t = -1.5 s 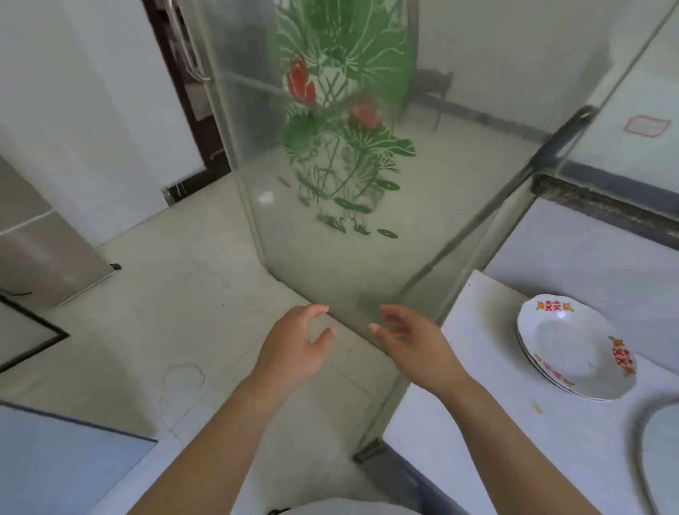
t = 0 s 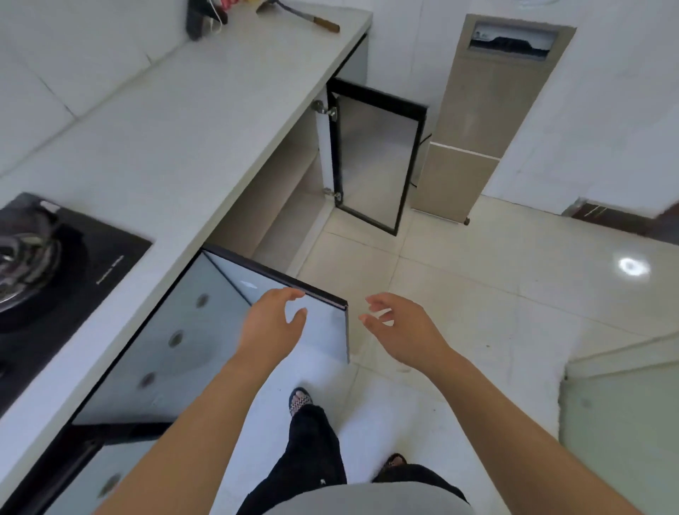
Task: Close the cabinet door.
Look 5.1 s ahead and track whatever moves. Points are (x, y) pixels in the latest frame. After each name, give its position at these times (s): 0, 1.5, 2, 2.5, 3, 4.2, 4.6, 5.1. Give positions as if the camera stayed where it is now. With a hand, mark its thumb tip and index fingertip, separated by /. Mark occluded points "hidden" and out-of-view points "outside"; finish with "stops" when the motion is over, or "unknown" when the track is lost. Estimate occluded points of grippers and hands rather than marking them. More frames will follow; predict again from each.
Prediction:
black-framed glass cabinet door: (292, 313) (285, 307) (280, 282) (276, 270) (269, 270) (264, 251) (259, 258) (259, 258)
left hand: (302, 306)/(303, 290) (314, 251)/(313, 249) (313, 215)/(310, 215) (293, 181)/(292, 184) (278, 173)/(273, 177) (294, 151)/(274, 146) (322, 117)/(314, 113) (383, 89)/(376, 89)
right hand: (361, 311)/(366, 296) (345, 252)/(347, 253) (341, 205)/(341, 206) (315, 168)/(316, 170) (296, 156)/(296, 159) (317, 123)/(307, 119) (362, 103)/(361, 98) (432, 87)/(433, 88)

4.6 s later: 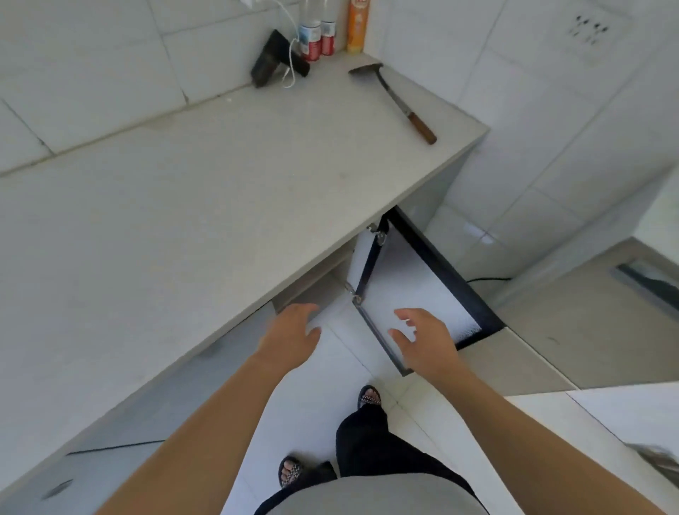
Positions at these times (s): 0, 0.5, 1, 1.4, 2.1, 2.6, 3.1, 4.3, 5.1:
black-framed glass cabinet door: (419, 287) (419, 287) (401, 285) (394, 281) (373, 285) (356, 284) (351, 280) (333, 288) (330, 286)
left hand: (318, 325)/(316, 302) (434, 308)/(426, 292) (504, 292)/(481, 277) (486, 299)/(466, 268) (422, 326)/(411, 290) (351, 319)/(350, 302) (333, 312)/(331, 296) (334, 318)/(297, 299) (317, 325)/(287, 293)
right hand: (390, 328)/(393, 310) (514, 334)/(515, 324) (556, 298)/(548, 290) (549, 285)/(540, 276) (470, 283)/(462, 274) (404, 281)/(397, 273) (373, 270)/(360, 255) (362, 268)/(340, 242) (357, 281)/(335, 244)

